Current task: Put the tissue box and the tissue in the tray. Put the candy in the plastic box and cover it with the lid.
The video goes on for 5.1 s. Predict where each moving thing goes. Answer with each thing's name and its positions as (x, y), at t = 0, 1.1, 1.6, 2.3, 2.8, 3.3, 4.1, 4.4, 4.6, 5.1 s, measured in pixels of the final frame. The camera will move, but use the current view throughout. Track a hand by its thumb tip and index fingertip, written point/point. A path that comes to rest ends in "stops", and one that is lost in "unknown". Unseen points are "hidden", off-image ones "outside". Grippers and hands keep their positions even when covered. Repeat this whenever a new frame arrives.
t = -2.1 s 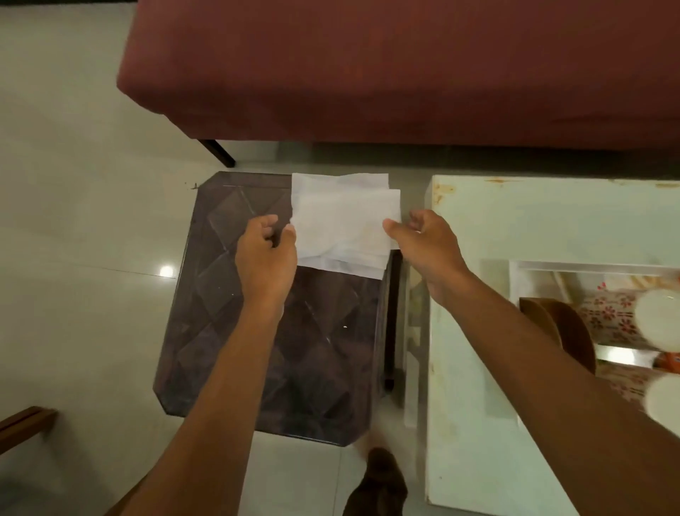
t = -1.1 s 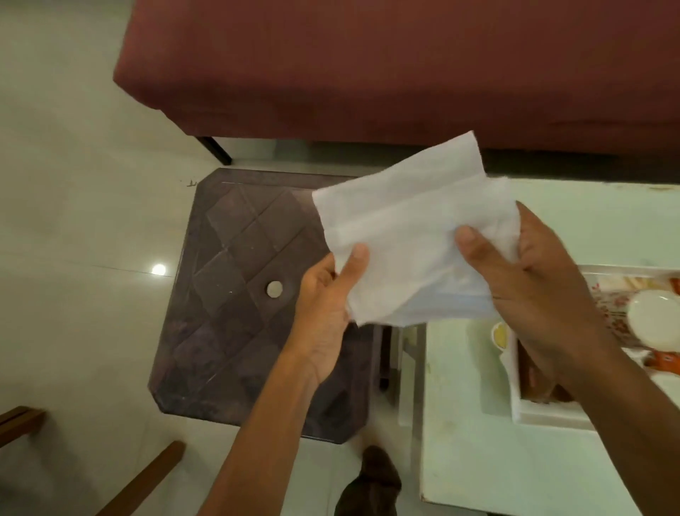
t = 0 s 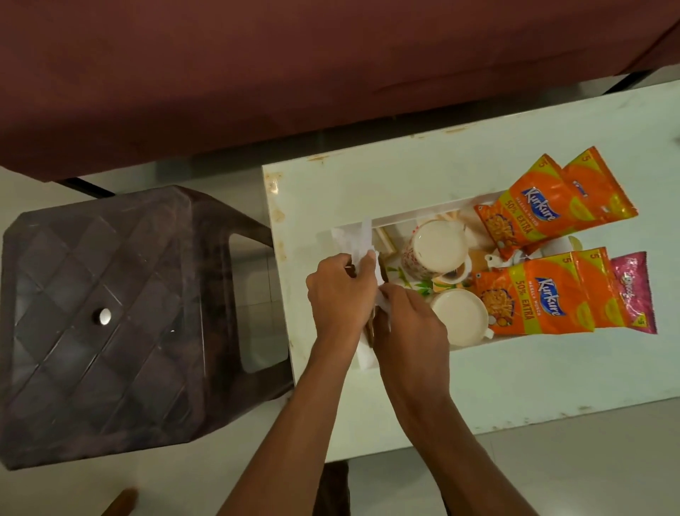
white paper tissues: (367, 271) (366, 301) (361, 299) (368, 306) (415, 290) (552, 263) (545, 265) (556, 266) (558, 255) (558, 255)
white tray loaded with mugs and snacks: (467, 279) (467, 279) (451, 282) (461, 283) (514, 274) (636, 249) (615, 248) stops
left hand: (365, 243)/(363, 267) (326, 309)/(316, 300) (339, 293)/(332, 290) (342, 291)/(334, 290) (377, 279)/(366, 273) (494, 252)/(480, 245) (487, 258)/(476, 256) (497, 256)/(474, 252) (522, 256)/(495, 246) outside
right hand: (373, 312)/(379, 292) (670, 225)/(654, 218) (578, 231)/(561, 231) (579, 252)/(556, 234) (676, 235)/(652, 215) outside outside outside outside outside

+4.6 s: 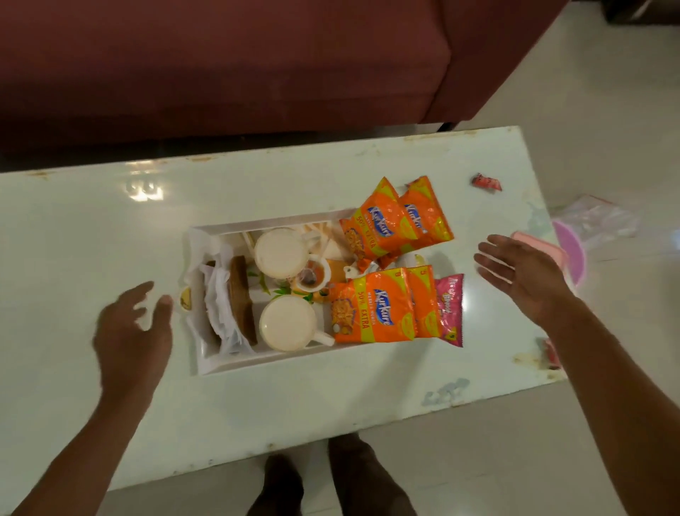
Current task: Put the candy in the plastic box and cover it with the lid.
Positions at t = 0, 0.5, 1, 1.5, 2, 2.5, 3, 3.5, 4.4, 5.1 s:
clear plastic box: (521, 262) (521, 262) (521, 262) (537, 255) (540, 316) (538, 327) (527, 308) (524, 300) (488, 323) (492, 347)
pink plastic lid: (542, 249) (542, 249) (542, 249) (570, 255) (598, 315) (602, 326) (624, 248) (492, 252) stops
red wrapped candy: (550, 353) (550, 353) (550, 353) (550, 353) (550, 353) (550, 353) (550, 353) (550, 353) (570, 289) (489, 319)
left hand: (164, 296)/(153, 283) (428, 320)/(428, 311) (512, 318)/(513, 317) (535, 296)/(533, 282) (586, 315)/(528, 284) (552, 318)/(529, 297) (536, 288)/(507, 264) (527, 292)/(506, 268) (490, 311)/(477, 294) (492, 334)/(468, 313)
right hand: (496, 245)/(488, 242) (535, 277)/(563, 248) (556, 294)/(528, 238) (549, 309)/(569, 209) (598, 402)/(571, 262) (596, 412)/(575, 268) (625, 302)/(601, 209) (490, 288)/(499, 222) (570, 294)/(576, 276) (564, 239)/(559, 232)

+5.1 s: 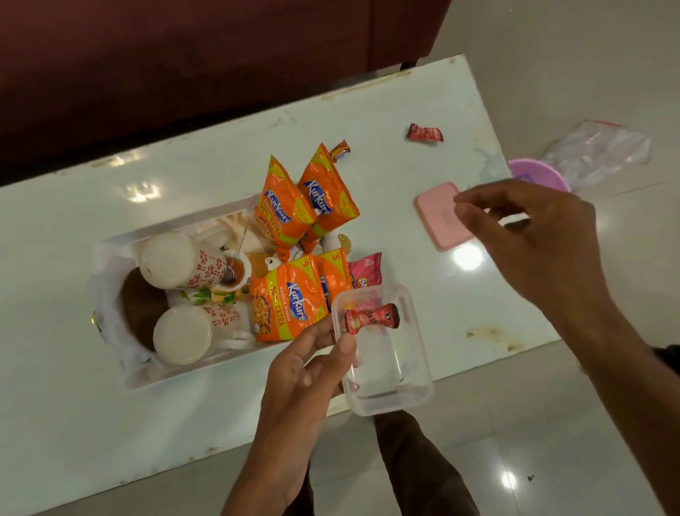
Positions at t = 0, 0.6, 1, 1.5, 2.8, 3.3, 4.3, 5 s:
clear plastic box: (381, 349) (399, 294) (381, 260) (369, 271) (284, 308) (294, 352) (337, 341) (301, 354)
pink plastic lid: (444, 216) (444, 216) (444, 216) (444, 216) (444, 216) (444, 216) (414, 247) (330, 354)
red wrapped candy: (372, 317) (387, 265) (368, 236) (357, 246) (277, 287) (286, 324) (323, 309) hidden
red wrapped candy: (425, 133) (416, 138) (406, 229) (363, 260) (268, 303) (283, 344) (328, 329) hidden
orange and blue wrapped candy: (339, 151) (339, 151) (339, 151) (339, 151) (293, 331) (281, 371) (329, 350) hidden
left hand: (354, 342)/(353, 311) (373, 291)/(366, 261) (357, 249)/(355, 234) (344, 263)/(344, 242) (261, 300)/(273, 286) (255, 339)/(272, 313) (303, 341)/(305, 311) (284, 360)/(280, 312)
right hand: (460, 204)/(456, 196) (430, 142)/(425, 136) (420, 242)/(408, 232) (416, 219)/(416, 193) (303, 336)/(302, 334) (333, 407)/(302, 396) (401, 252)/(442, 227) (281, 418)/(340, 309)

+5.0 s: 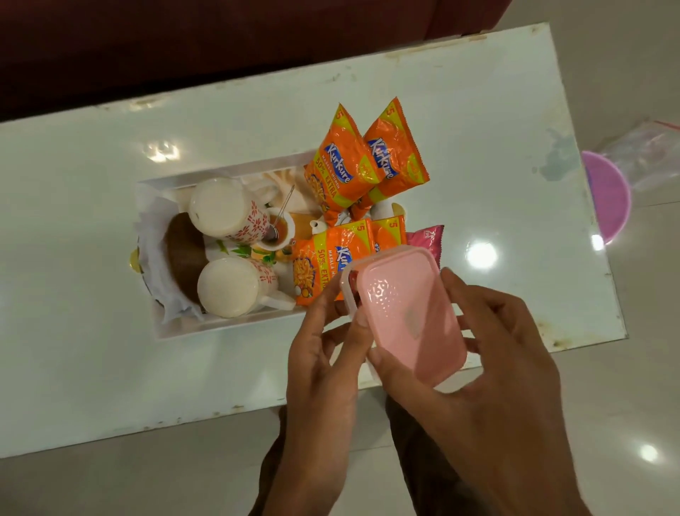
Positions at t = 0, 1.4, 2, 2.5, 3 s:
clear plastic box: (377, 314) (415, 326) (505, 250) (508, 187) (431, 201)
pink plastic lid: (411, 316) (415, 321) (504, 245) (508, 185) (432, 198)
left hand: (367, 315)/(349, 268) (380, 290)/(381, 270) (478, 236)/(450, 215) (507, 168)/(492, 145) (396, 246)/(403, 229)
right hand: (366, 376)/(425, 270) (466, 261)/(428, 267) (531, 222)/(544, 197) (535, 168)/(539, 155) (451, 181)/(451, 178)

